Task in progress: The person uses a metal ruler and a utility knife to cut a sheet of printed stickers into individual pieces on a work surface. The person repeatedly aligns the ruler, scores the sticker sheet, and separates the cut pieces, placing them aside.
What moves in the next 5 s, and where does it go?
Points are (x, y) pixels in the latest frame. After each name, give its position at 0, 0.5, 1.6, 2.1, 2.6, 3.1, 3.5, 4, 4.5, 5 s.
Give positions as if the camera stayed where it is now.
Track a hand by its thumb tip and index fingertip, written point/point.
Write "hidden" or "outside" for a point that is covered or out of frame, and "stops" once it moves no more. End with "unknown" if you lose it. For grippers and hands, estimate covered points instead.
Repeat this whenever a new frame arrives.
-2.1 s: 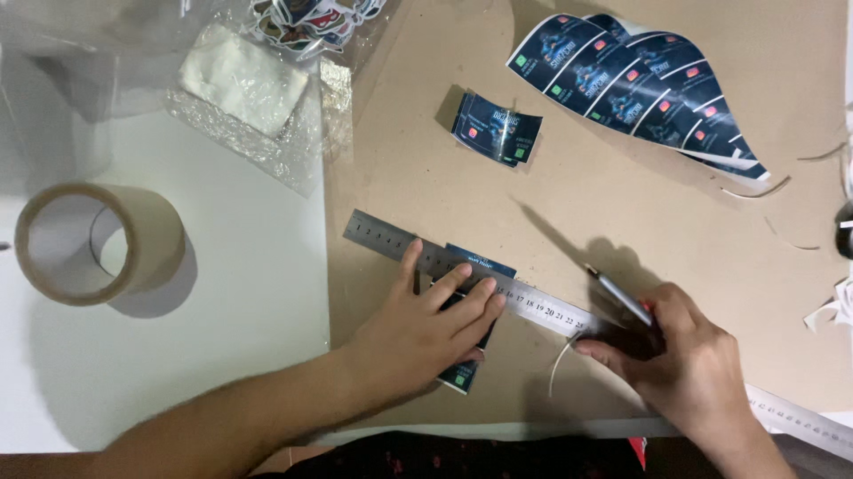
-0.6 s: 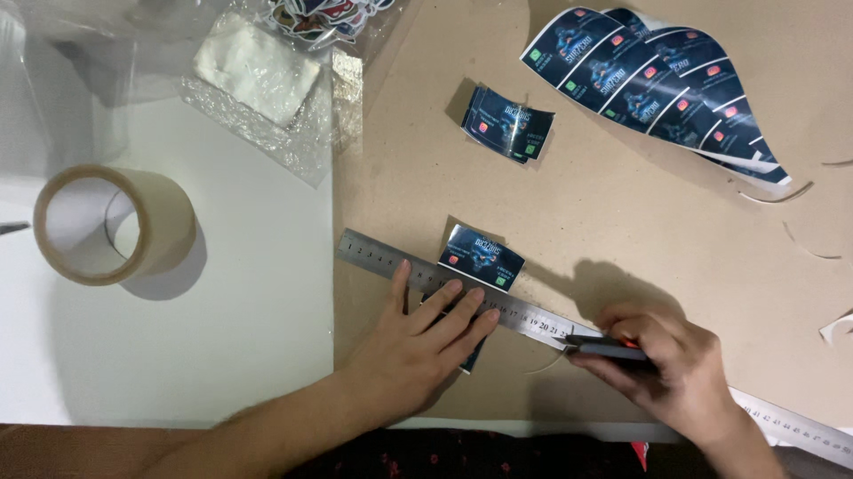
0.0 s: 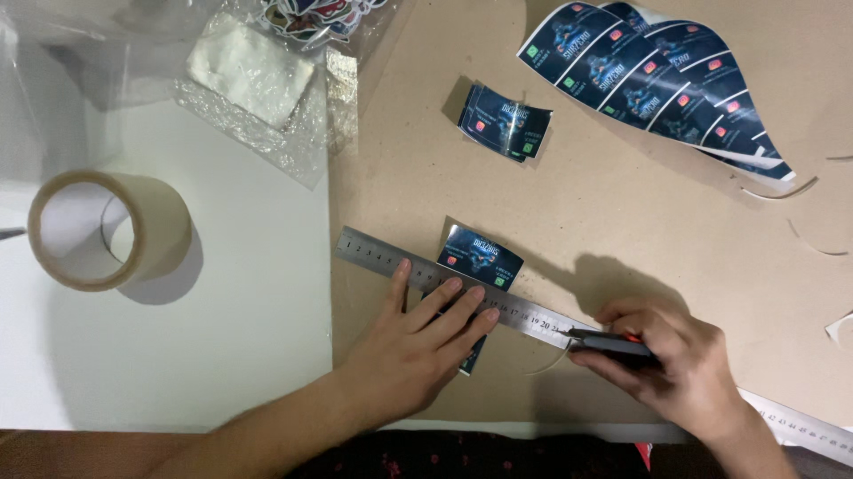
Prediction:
dark utility knife: (613, 343) (566, 321) (503, 296) (537, 313) (583, 325) (508, 287) (520, 171) (572, 276) (579, 272) (579, 268)
strip of dark blue printed stickers: (469, 299) (469, 300) (468, 302) (468, 302) (458, 330) (455, 333) (458, 321) stops
single dark blue sticker: hidden hidden hidden hidden (493, 254) (488, 248) (501, 103) stops
right hand: (577, 365)/(615, 331) (574, 340)/(582, 308) (522, 321)/(498, 288) (578, 357)/(535, 306) (628, 381)/(584, 322) (533, 278)/(512, 266) (531, 180)/(526, 143) (560, 299)/(567, 272) (565, 293)/(577, 269) (566, 286)/(576, 263)

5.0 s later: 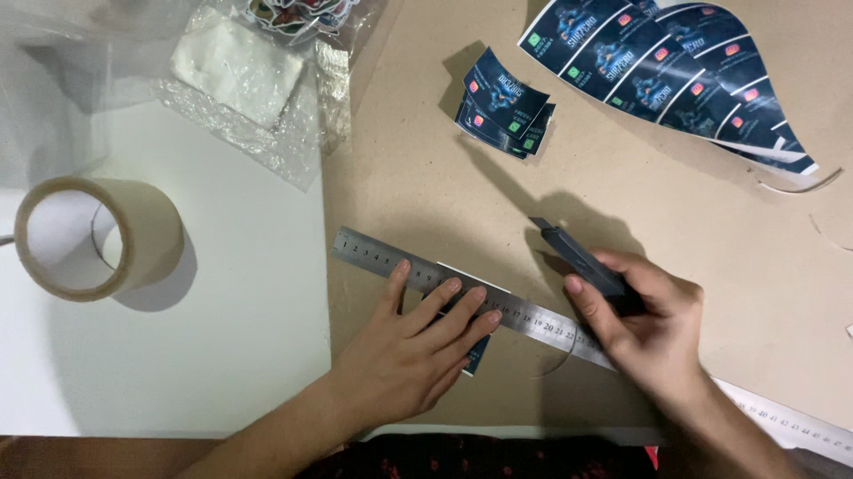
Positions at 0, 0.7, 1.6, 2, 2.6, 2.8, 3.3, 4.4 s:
dark utility knife: (586, 266) (569, 282) (490, 285) (487, 286) (558, 312) (570, 315) (530, 267) outside
strip of dark blue printed stickers: (461, 319) (462, 319) (460, 320) (460, 319) (463, 317) (464, 318) (466, 315) (464, 297)
left hand: (467, 362)/(495, 318) (467, 360)/(495, 317) (466, 358)/(492, 318) (466, 358)/(491, 317) (466, 359)/(492, 314) (467, 359)/(493, 313) (470, 358)/(492, 317) (477, 337)/(489, 313)
right hand: (573, 285)/(583, 260) (562, 301)/(579, 260) (522, 312)/(495, 287) (527, 316)/(493, 289) (621, 357)/(553, 312) (627, 361)/(570, 313) (528, 299)/(532, 279) (834, 211)/(841, 226)

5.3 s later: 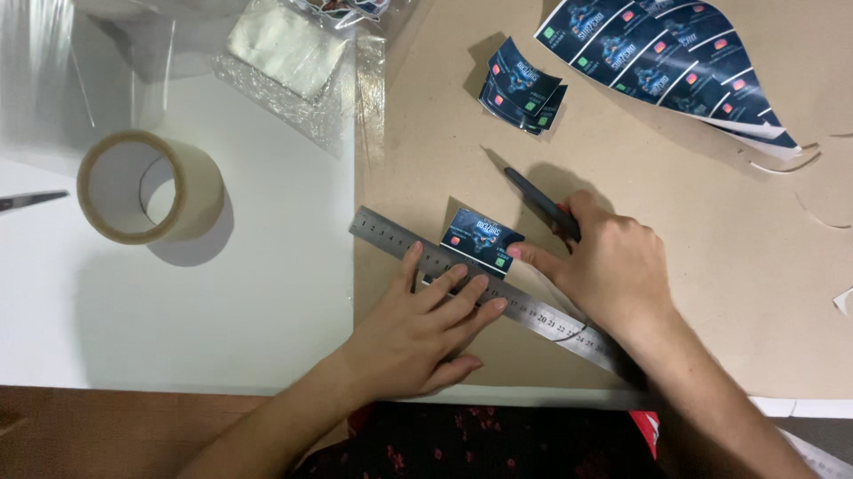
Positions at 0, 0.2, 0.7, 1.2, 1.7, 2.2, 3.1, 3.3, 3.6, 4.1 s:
dark utility knife: (541, 202) (538, 200) (528, 196) (770, 406) (823, 417) (605, 225) (516, 153) (517, 152) (517, 151) (514, 144)
long metal ruler: (586, 341) (588, 332) (589, 327) (593, 334) (603, 309) (630, 270) (597, 248) (596, 249) (594, 245) (601, 248)
strip of dark blue printed stickers: (471, 257) (472, 254) (471, 253) (471, 255) (480, 242) (489, 213) stops
left hand: (480, 364)/(500, 306) (481, 363)/(505, 302) (487, 358)/(507, 294) (486, 355)/(504, 294) (489, 372)/(499, 287) (517, 356)/(521, 253) (518, 330)/(524, 243) stops
right hand: (511, 248)/(572, 223) (511, 249)/(567, 218) (512, 248)/(562, 205) (710, 373)/(746, 380) (818, 419)/(815, 358) (648, 234)/(646, 202) (517, 184)/(516, 167) (517, 185)/(517, 172) (518, 183)/(519, 173) (532, 186)/(523, 140)

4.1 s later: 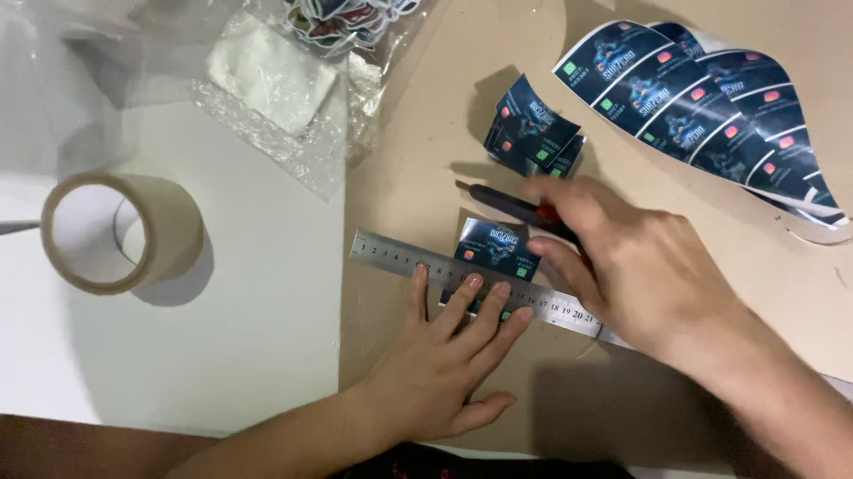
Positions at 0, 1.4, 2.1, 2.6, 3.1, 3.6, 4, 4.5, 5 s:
dark utility knife: (520, 210) (525, 284) (584, 299) (641, 286) (580, 166) (582, 306) (581, 317) (580, 308) (577, 305)
long metal ruler: (610, 325) (611, 333) (622, 341) (626, 341) (621, 344) (618, 345) (615, 347) (610, 343) (609, 333)
strip of dark blue printed stickers: (492, 270) (488, 275) (474, 305) (475, 304) (474, 306) (478, 300) stops
single dark blue sticker: hidden hidden (502, 255) (502, 255) (525, 195) (523, 164) stops
right hand: (537, 260)/(530, 207) (584, 312)/(520, 284) (664, 337)/(588, 302) (647, 320)/(621, 274) (552, 221)/(572, 184) (588, 321)/(577, 286) (596, 336)/(582, 309) (595, 326)/(580, 298) (595, 326)/(580, 298)

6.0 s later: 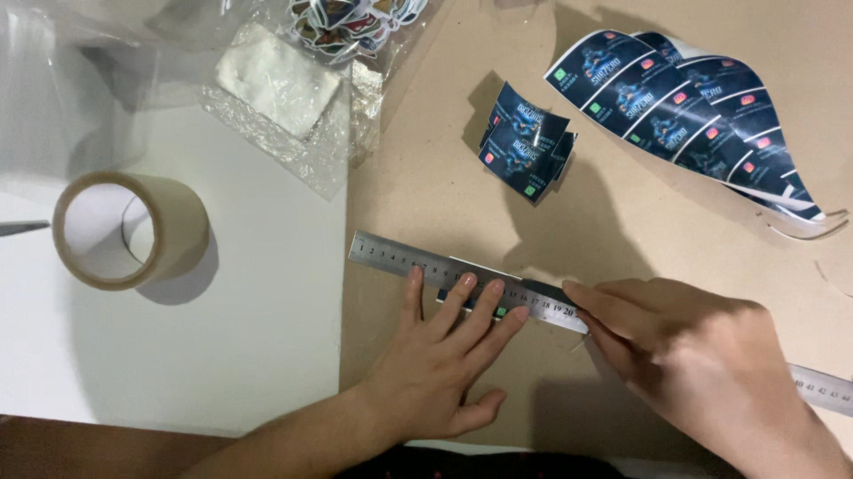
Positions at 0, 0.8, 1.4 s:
dark utility knife: (568, 297) (496, 278) (504, 283)
long metal ruler: (602, 322) (600, 328) (610, 340)
right hand: (592, 325)/(567, 285) (528, 313)/(495, 274) (559, 318)/(503, 277)

